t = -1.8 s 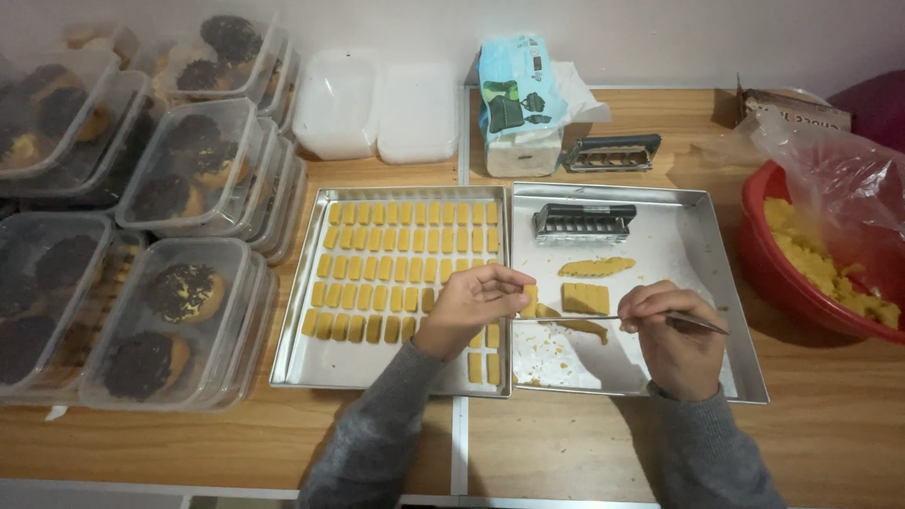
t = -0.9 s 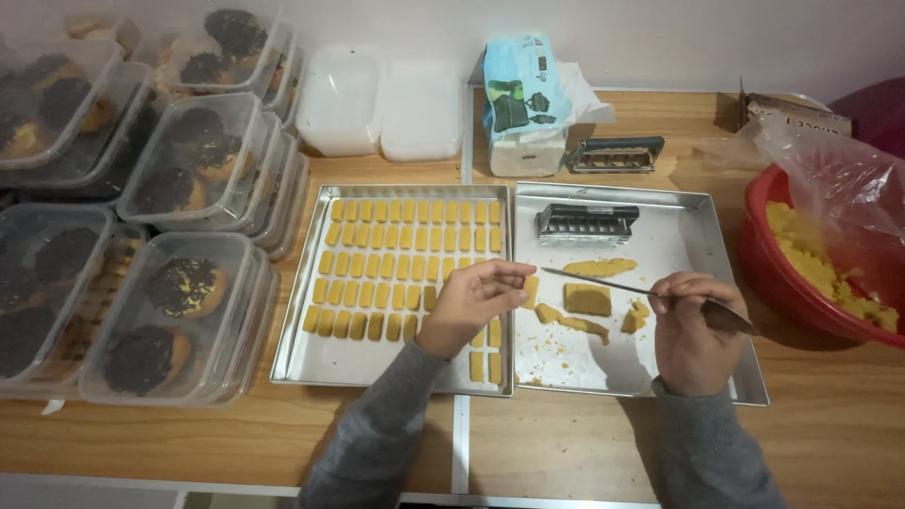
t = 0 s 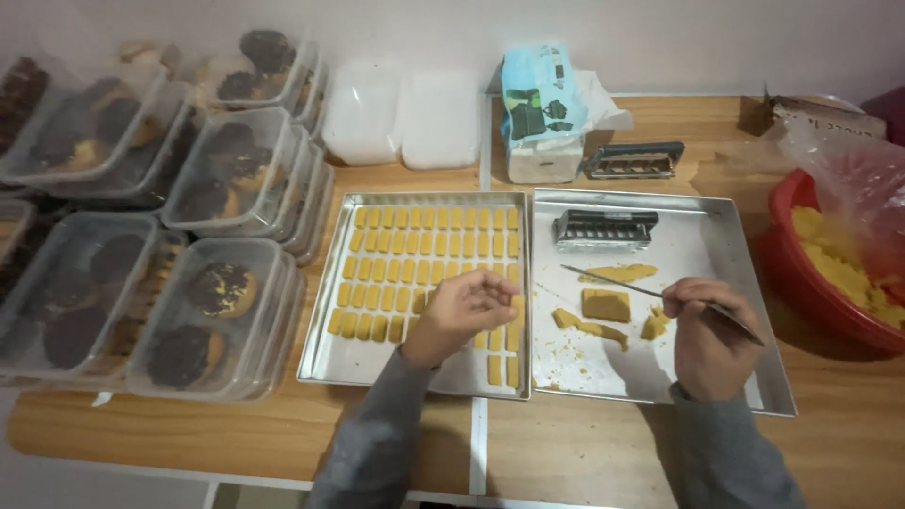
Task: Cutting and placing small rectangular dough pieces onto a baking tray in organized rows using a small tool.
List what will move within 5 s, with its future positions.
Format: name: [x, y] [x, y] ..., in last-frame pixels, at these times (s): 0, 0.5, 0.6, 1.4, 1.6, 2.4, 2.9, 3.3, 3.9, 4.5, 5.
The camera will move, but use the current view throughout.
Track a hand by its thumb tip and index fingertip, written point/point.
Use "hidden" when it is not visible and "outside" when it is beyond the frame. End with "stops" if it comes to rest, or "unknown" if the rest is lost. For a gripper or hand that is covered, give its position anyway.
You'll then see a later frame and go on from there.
metal table knife: [660, 296] [662, 294] [662, 294] [658, 293] [659, 293] [582, 342] [519, 356] [515, 356] [530, 318] [529, 318] [590, 274]
small rectangular yellow dough piece: [515, 305] [483, 367] [483, 369] [479, 368] stops
left hand: [516, 314]/[517, 294] [485, 357]/[483, 352] [483, 362]/[481, 357] [469, 378]/[474, 359] [470, 380]/[472, 362] [469, 379]/[468, 361] [473, 384]/[471, 366] [476, 384]/[469, 364] [470, 385]/[472, 355] [463, 379]/[470, 353] [465, 339]/[450, 345]
right hand: [690, 302]/[684, 299] [691, 290]/[686, 293] [689, 292]/[686, 294] [688, 293]/[683, 293] [688, 291]/[686, 293] [595, 343]/[583, 344] [518, 365]/[502, 375] [512, 365]/[497, 372] [543, 306]/[526, 313] [536, 295]/[521, 292] [606, 254]/[600, 247]

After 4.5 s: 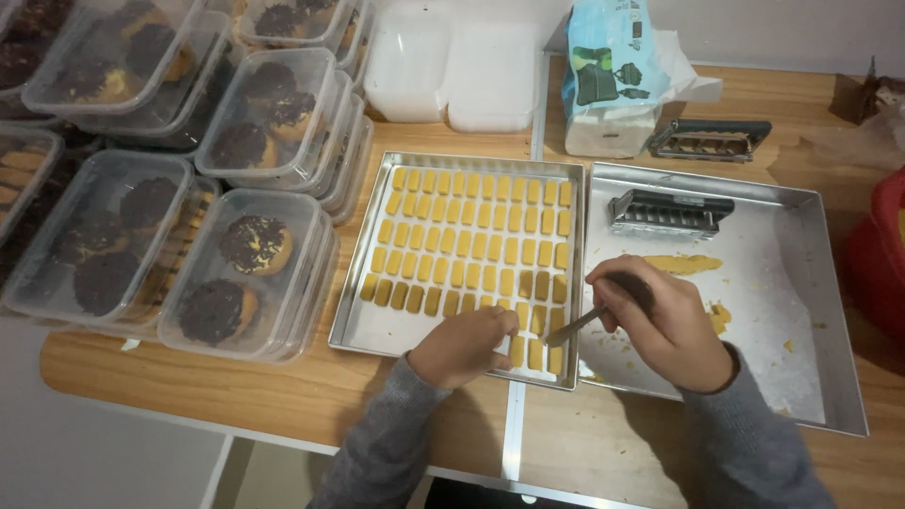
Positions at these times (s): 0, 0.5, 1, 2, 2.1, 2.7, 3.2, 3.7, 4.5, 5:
metal table knife: [597, 311] [679, 269] [871, 364] [753, 413] [746, 411] [719, 406] [719, 398] [721, 396] [718, 369] [734, 356]
small rectangular yellow dough piece: hidden hidden [684, 302] [684, 302] [684, 302] [684, 302] [684, 302] [684, 302] [686, 290] [692, 284]
left hand: [503, 363]/[511, 337] [510, 322]/[494, 327] [458, 259]/[452, 258] [235, 296]/[221, 290] [481, 305]/[478, 273] [624, 387]/[618, 387] [618, 390]/[610, 395] [620, 389]/[612, 395] [621, 389]/[612, 395] [651, 409]/[620, 385]
right hand: [607, 287]/[589, 281] [702, 249]/[696, 240] outside [728, 450]/[753, 425] [722, 449]/[746, 423] [693, 441]/[708, 418] [690, 437]/[713, 412] [703, 427]/[716, 408] [687, 401]/[712, 383] [681, 407]/[724, 369]

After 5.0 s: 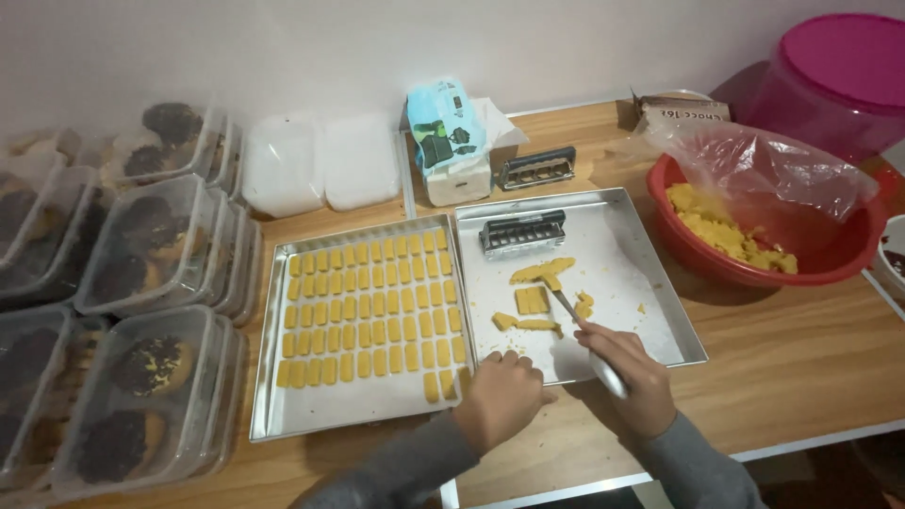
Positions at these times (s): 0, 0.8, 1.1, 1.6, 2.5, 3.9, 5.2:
metal table knife: [581, 327] [552, 351] [561, 285] [549, 280] [537, 291] [528, 301] [542, 298]
small rectangular yellow dough piece: [552, 281] [495, 302] [482, 286] [480, 287] [484, 290] [485, 293] [483, 299]
left hand: [552, 395]/[526, 384] [495, 312]/[493, 299] [487, 299]/[477, 280] [489, 291]/[483, 286] [491, 292]/[487, 288] [479, 285]/[478, 281] [480, 288]/[479, 282]
right hand: [560, 382]/[576, 339] [552, 397]/[560, 373] [579, 306]/[569, 301] [561, 287]/[557, 288] [556, 295]/[554, 302] [519, 347]/[536, 313] [559, 300]/[555, 307]

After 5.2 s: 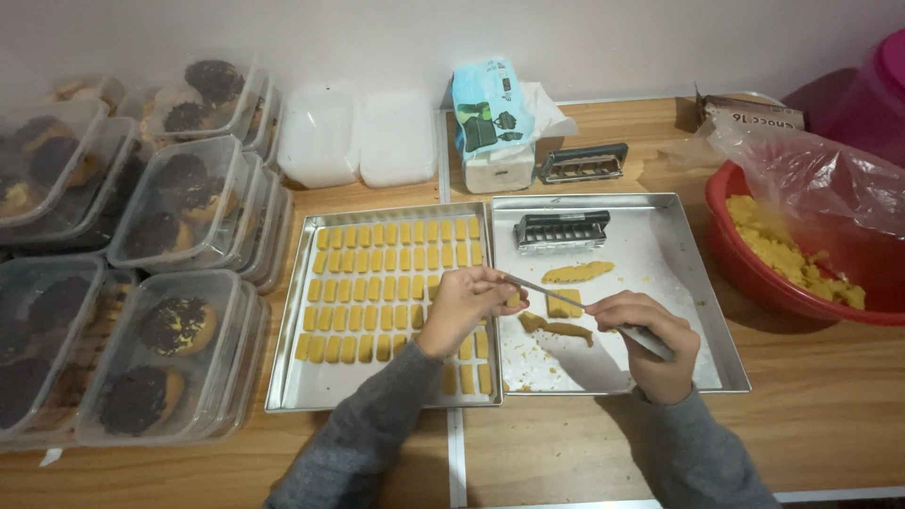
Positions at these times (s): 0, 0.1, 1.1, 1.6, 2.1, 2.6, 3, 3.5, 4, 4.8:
metal table knife: [585, 308] [585, 308] [600, 314] [631, 301] [579, 320] stops
right hand: [603, 313]/[598, 320] [606, 313]/[599, 321] [623, 313]/[620, 317] [650, 292]/[637, 286] [601, 311]/[585, 303] [609, 320]/[598, 311] [609, 324]/[598, 317] [613, 322]/[601, 317] [611, 326]/[599, 321] [611, 335]/[598, 327]

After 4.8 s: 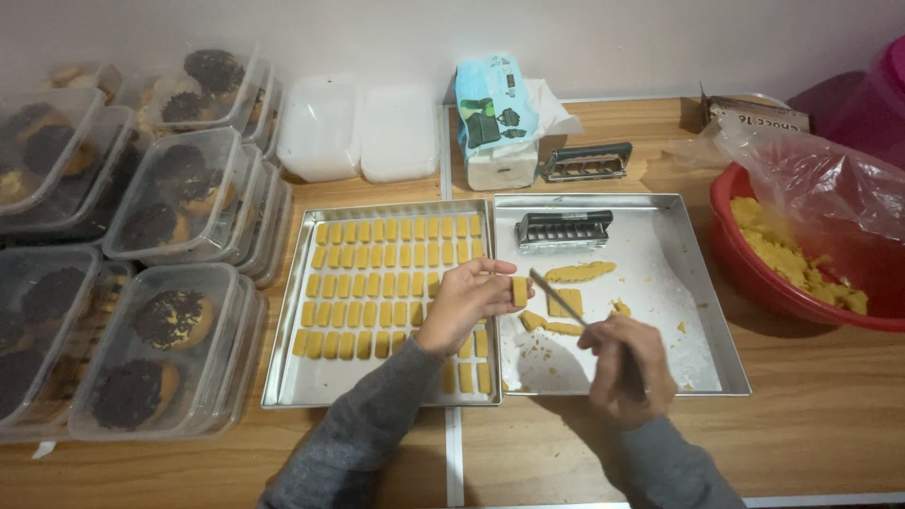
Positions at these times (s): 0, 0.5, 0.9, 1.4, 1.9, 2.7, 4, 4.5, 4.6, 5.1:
metal table knife: [587, 325] [602, 296] [594, 303] [595, 304] [603, 305] [547, 335] [611, 297] [628, 293] [627, 294] [618, 295]
small rectangular yellow dough piece: [519, 291] [521, 297] [520, 297] [517, 295] [517, 290] [514, 289] [514, 286] [455, 300] [442, 318] [429, 379]
left hand: [508, 278]/[513, 273] [518, 289]/[505, 253] [515, 287]/[498, 248] [515, 287]/[500, 248] [506, 277]/[500, 253] [512, 285]/[502, 259] [512, 281]/[501, 257] [461, 306]/[450, 274] [445, 325]/[440, 303] [431, 373]/[431, 366]
right hand: [615, 336]/[601, 328] [624, 299]/[621, 298] [613, 311]/[610, 313] [613, 311]/[608, 316] [630, 308]/[619, 300] [564, 360]/[555, 352] [635, 308]/[626, 300] [648, 297]/[644, 296] [647, 298]/[643, 298] [640, 297]/[637, 296]

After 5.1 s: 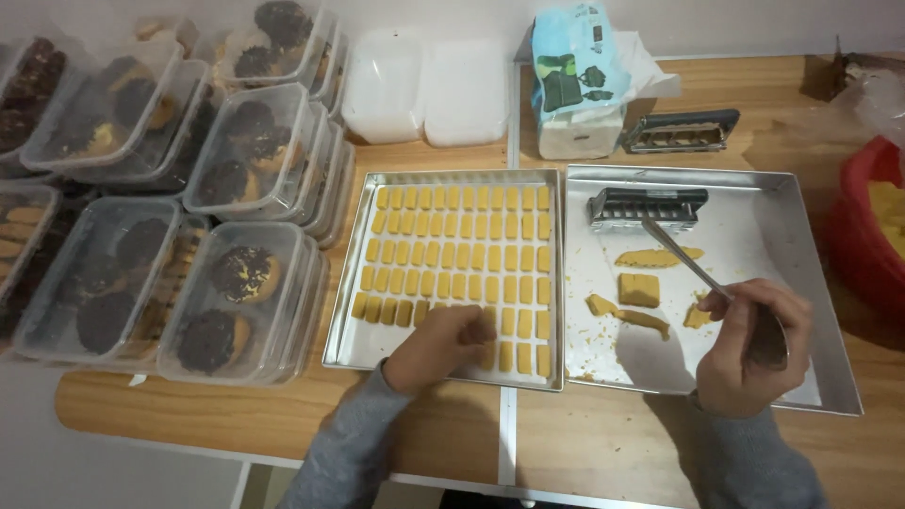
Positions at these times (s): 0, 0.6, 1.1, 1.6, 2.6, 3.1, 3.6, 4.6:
left hand: [488, 349]/[489, 342] [474, 356]/[476, 355] [468, 361]/[476, 352] [477, 363]/[477, 349] [480, 368]/[478, 349] [481, 370]/[479, 348] [477, 364]/[477, 347] [498, 372]/[499, 342]

